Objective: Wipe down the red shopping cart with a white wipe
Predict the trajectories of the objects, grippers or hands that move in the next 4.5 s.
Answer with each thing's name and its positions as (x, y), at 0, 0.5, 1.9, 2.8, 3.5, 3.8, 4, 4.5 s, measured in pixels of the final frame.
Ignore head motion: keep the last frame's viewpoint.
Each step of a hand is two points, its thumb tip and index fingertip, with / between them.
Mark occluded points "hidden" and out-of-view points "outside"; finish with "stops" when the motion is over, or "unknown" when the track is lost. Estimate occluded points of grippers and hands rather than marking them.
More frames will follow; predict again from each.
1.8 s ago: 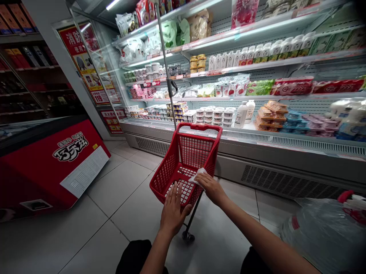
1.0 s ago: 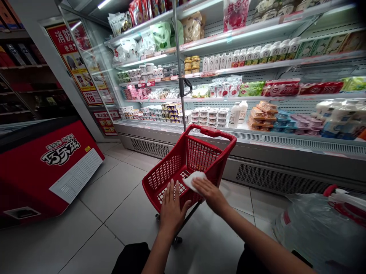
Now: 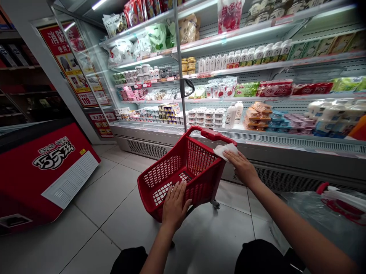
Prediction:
white wipe: (225, 151) (229, 149) (212, 164) (196, 177) (201, 180) (195, 196) (208, 174) (208, 200)
left hand: (189, 200)/(186, 183) (186, 201)/(185, 185) (179, 212)/(173, 192) (183, 211)/(173, 194) (182, 206)/(181, 190) (185, 207)/(183, 191) (196, 215)/(191, 196) (183, 208)/(182, 192)
right hand: (239, 167)/(223, 153) (241, 164)/(226, 150) (222, 176)/(210, 166) (205, 190)/(192, 181) (213, 195)/(197, 183) (209, 207)/(192, 201) (221, 187)/(205, 176) (226, 218)/(208, 208)

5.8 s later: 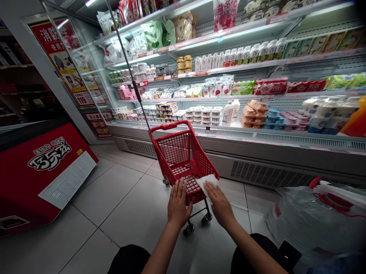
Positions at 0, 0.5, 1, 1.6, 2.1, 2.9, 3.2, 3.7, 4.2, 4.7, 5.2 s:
red shopping cart: (183, 161) (183, 162) (187, 162) (193, 165) (196, 166) (200, 167) (201, 166) (201, 164) (199, 166) stops
white wipe: (207, 183) (207, 186) (212, 184) (202, 177) (209, 174) (216, 173) (216, 170) (186, 168) (214, 171) (198, 172) (193, 173)
left hand: (187, 199)/(186, 181) (182, 191)/(186, 175) (197, 193)/(202, 177) (191, 189)/(194, 171) (181, 180)/(183, 167) (185, 182)/(189, 165) (182, 181)/(185, 164) (180, 181)/(186, 162) (181, 183)/(184, 165) (181, 185)/(186, 167) (186, 185)/(189, 169)
right hand: (216, 203)/(204, 184) (224, 209)/(208, 188) (223, 203)/(211, 184) (211, 193)/(201, 174) (214, 188)/(207, 170) (219, 184)/(215, 170) (219, 179)/(216, 166) (187, 181)/(178, 166) (218, 181)/(213, 167) (205, 184)/(198, 170) (201, 186)/(192, 169)

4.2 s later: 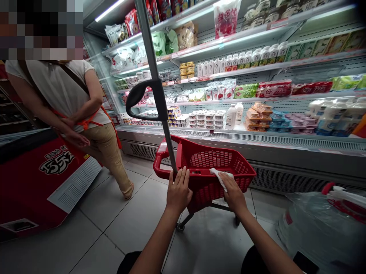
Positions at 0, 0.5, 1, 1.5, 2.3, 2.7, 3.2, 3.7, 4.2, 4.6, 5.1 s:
red shopping cart: (205, 170) (205, 172) (204, 171) (199, 170) (197, 170) (194, 170) (196, 170) (196, 167) (191, 167) (189, 168) (183, 168)
white wipe: (220, 176) (204, 177) (199, 177) (228, 179) (209, 179) (222, 180) (203, 183) (232, 191) (225, 192) (217, 195) (219, 181)
left hand: (187, 188)/(190, 169) (187, 190)/(192, 171) (192, 190)/(195, 174) (189, 192)/(189, 173) (192, 193)/(195, 176) (187, 194)/(194, 175) (195, 194)/(198, 174) (203, 195)/(200, 173) (203, 193)/(199, 177) (201, 191)/(189, 176) (190, 190)/(182, 179)
right hand: (224, 186)/(219, 172) (212, 189)/(204, 174) (207, 191)/(198, 173) (232, 190)/(224, 173) (216, 190)/(207, 174) (231, 190)/(220, 174) (212, 195)/(200, 178) (243, 208)/(231, 188) (240, 202)/(224, 193) (232, 211)/(215, 196) (235, 197)/(219, 183)

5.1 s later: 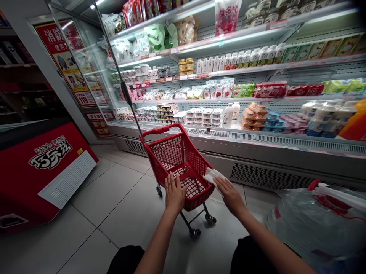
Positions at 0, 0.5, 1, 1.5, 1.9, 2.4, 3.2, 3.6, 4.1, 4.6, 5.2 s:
red shopping cart: (179, 164) (178, 163) (175, 164) (172, 163) (172, 164) (169, 167) (174, 171) (178, 170) stops
white wipe: (213, 177) (209, 180) (206, 179) (194, 184) (193, 183) (192, 171) (181, 182) (184, 179) (179, 186) (180, 182) (192, 171)
left hand: (185, 186)/(178, 175) (198, 199)/(193, 184) (181, 203)/(184, 192) (184, 201)/(183, 188) (186, 203)/(188, 188) (175, 212)/(180, 197) (163, 206)/(162, 195) (179, 207)/(168, 188) (167, 205)/(173, 192) (180, 201)/(176, 184) (170, 204)/(173, 189)
right hand: (228, 192)/(214, 179) (222, 186)/(208, 178) (223, 187)/(211, 171) (202, 197)/(190, 189) (202, 197)/(188, 187) (204, 184)/(190, 177) (191, 191)/(178, 185) (194, 189)/(183, 183) (192, 195)/(179, 189) (187, 193)/(178, 185) (201, 180)/(191, 174)

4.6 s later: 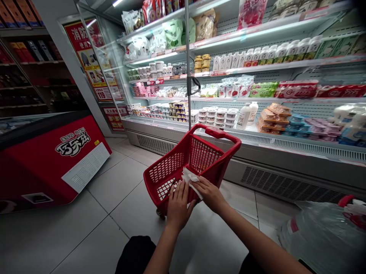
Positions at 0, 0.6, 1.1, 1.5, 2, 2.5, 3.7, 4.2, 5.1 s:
white wipe: (191, 180) (204, 170) (237, 152) (221, 163) (222, 166) (214, 168) (200, 174) (213, 165) (215, 165)
left hand: (191, 199)/(188, 182) (181, 201)/(184, 187) (177, 204)/(182, 190) (179, 207)/(184, 191) (177, 208)/(184, 193) (178, 207)/(184, 193) (194, 200)/(196, 182) (197, 201)/(199, 182) (185, 197)/(184, 181)
right hand: (198, 192)/(189, 182) (214, 181)/(203, 173) (247, 167)/(235, 151) (226, 179)/(213, 167) (229, 180)/(216, 169) (221, 182)/(213, 172) (209, 189)/(198, 178) (220, 180)/(209, 170) (224, 178)/(214, 168)

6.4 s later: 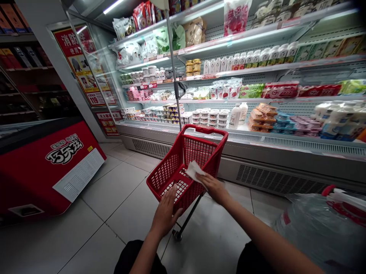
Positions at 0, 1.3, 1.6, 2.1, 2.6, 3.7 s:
red shopping cart: (188, 169) (190, 159) (192, 161) (195, 163) (199, 163) (206, 168)
white wipe: (195, 172) (194, 182) (206, 184) (219, 184) (222, 175) (212, 169)
left hand: (180, 206)/(176, 188) (193, 204)/(192, 185) (188, 194)/(194, 179) (200, 191)/(205, 176) (202, 190)/(206, 171) (184, 183)/(190, 167)
right hand: (205, 184)/(194, 177) (201, 200)/(192, 188) (216, 202)/(206, 189) (227, 205)/(219, 190) (228, 193)/(222, 178) (217, 184)/(212, 172)

